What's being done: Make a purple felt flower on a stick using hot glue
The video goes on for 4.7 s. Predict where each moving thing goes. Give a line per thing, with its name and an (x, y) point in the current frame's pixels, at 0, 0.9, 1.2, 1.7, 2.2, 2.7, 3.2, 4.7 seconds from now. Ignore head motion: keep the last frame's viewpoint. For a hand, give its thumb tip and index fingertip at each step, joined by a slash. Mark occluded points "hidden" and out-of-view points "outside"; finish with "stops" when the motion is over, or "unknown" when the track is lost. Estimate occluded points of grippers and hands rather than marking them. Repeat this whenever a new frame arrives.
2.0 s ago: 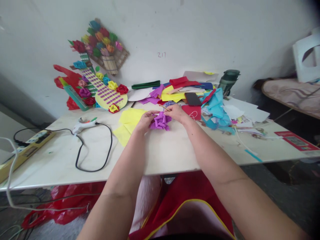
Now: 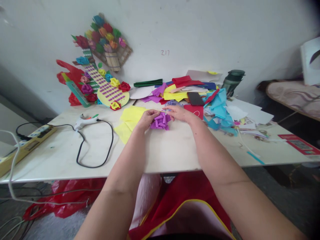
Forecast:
right hand: (167, 112)/(161, 110) (164, 115)/(159, 114) (163, 115)/(157, 115) (163, 116)/(157, 115) (162, 114)/(159, 116) (163, 115)/(161, 117) stops

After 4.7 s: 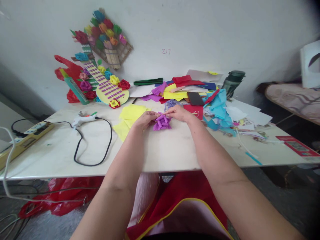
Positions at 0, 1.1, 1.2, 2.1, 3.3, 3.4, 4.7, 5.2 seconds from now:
purple paper flower: (162, 122) (160, 118) (160, 118) (161, 119) (159, 117) (159, 116) (158, 116) (157, 111)
thin wooden stick: (164, 114) (165, 112) (165, 112) (166, 112) (167, 111) (167, 110) (167, 109) (167, 107)
right hand: (165, 116)/(161, 116) (164, 114)/(161, 114) (164, 114)/(160, 114) (166, 114)/(160, 113) (164, 112)/(160, 110) (164, 112)/(160, 110) (163, 111)/(160, 109) (166, 110)/(163, 106)

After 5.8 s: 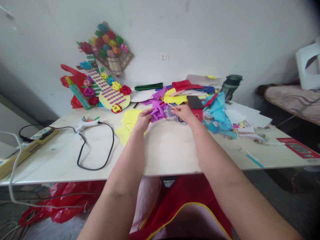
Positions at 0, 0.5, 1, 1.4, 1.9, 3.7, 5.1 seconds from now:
purple paper flower: (158, 111) (162, 113) (164, 115) (164, 116) (162, 120) (161, 125) (160, 126)
thin wooden stick: (172, 107) (171, 107) (172, 106) (172, 107) (167, 108) hidden (164, 116)
left hand: (154, 116)/(154, 109) (158, 116)/(157, 110) (160, 119)/(160, 110) (157, 112)/(157, 107) (158, 109)/(160, 113) (161, 117)/(158, 120) (160, 115)/(159, 118)
right hand: (170, 111)/(169, 110) (167, 110)/(169, 113) (169, 110)/(170, 113) (169, 111)/(171, 113) (165, 114)/(172, 116) unknown

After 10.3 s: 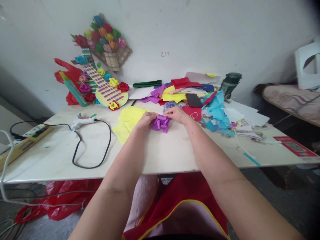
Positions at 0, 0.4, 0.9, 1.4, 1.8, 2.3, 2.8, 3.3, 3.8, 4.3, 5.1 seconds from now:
purple paper flower: (161, 123) (161, 123) (160, 123) (160, 123) (160, 121) (161, 118) (161, 119) (161, 119) (160, 118) (158, 115) (165, 119)
thin wooden stick: (162, 115) (163, 114) (163, 115) (164, 115) (164, 113) (165, 111) (165, 111) (165, 111) (166, 110) (171, 104) (168, 104)
left hand: (160, 116)/(159, 117) (160, 115)/(158, 119) (159, 119)/(159, 118) (158, 119)/(160, 118) (159, 115)/(158, 116) (160, 118)/(162, 113) (161, 111)/(159, 115) (161, 113)/(161, 113) (160, 113)/(158, 113) (158, 111)/(154, 112) (156, 104)/(159, 113)
right hand: (164, 116)/(162, 117) (165, 115)/(162, 116) (165, 117)/(162, 118) (165, 117)/(162, 118) (165, 115)/(162, 117) (167, 112)/(163, 114) (167, 112)/(162, 114) (166, 113)/(162, 112) (166, 112)/(165, 111) (169, 108)/(172, 113) (166, 109)/(170, 112)

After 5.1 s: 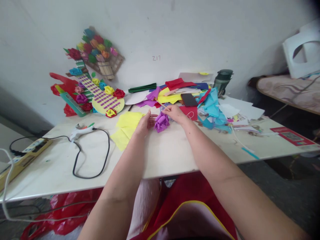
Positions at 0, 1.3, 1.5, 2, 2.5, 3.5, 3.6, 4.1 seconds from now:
purple paper flower: (162, 122) (159, 126) (158, 125) (157, 125) (157, 126) stops
thin wooden stick: (163, 107) (162, 111) (161, 111) (157, 114) (157, 115) stops
left hand: (151, 108)/(156, 116) (155, 118)/(155, 120) (154, 117)/(153, 119) (155, 117)/(153, 120) (157, 117)/(157, 119) (154, 117)/(154, 119) (155, 118)/(154, 120) (157, 118)/(156, 121)
right hand: (162, 111)/(166, 114) (159, 110)/(164, 114) (159, 112)/(164, 116) (159, 113)/(160, 117) (159, 115)/(156, 117) (159, 118)/(153, 118) (159, 118)/(154, 118) (158, 117)/(162, 122)

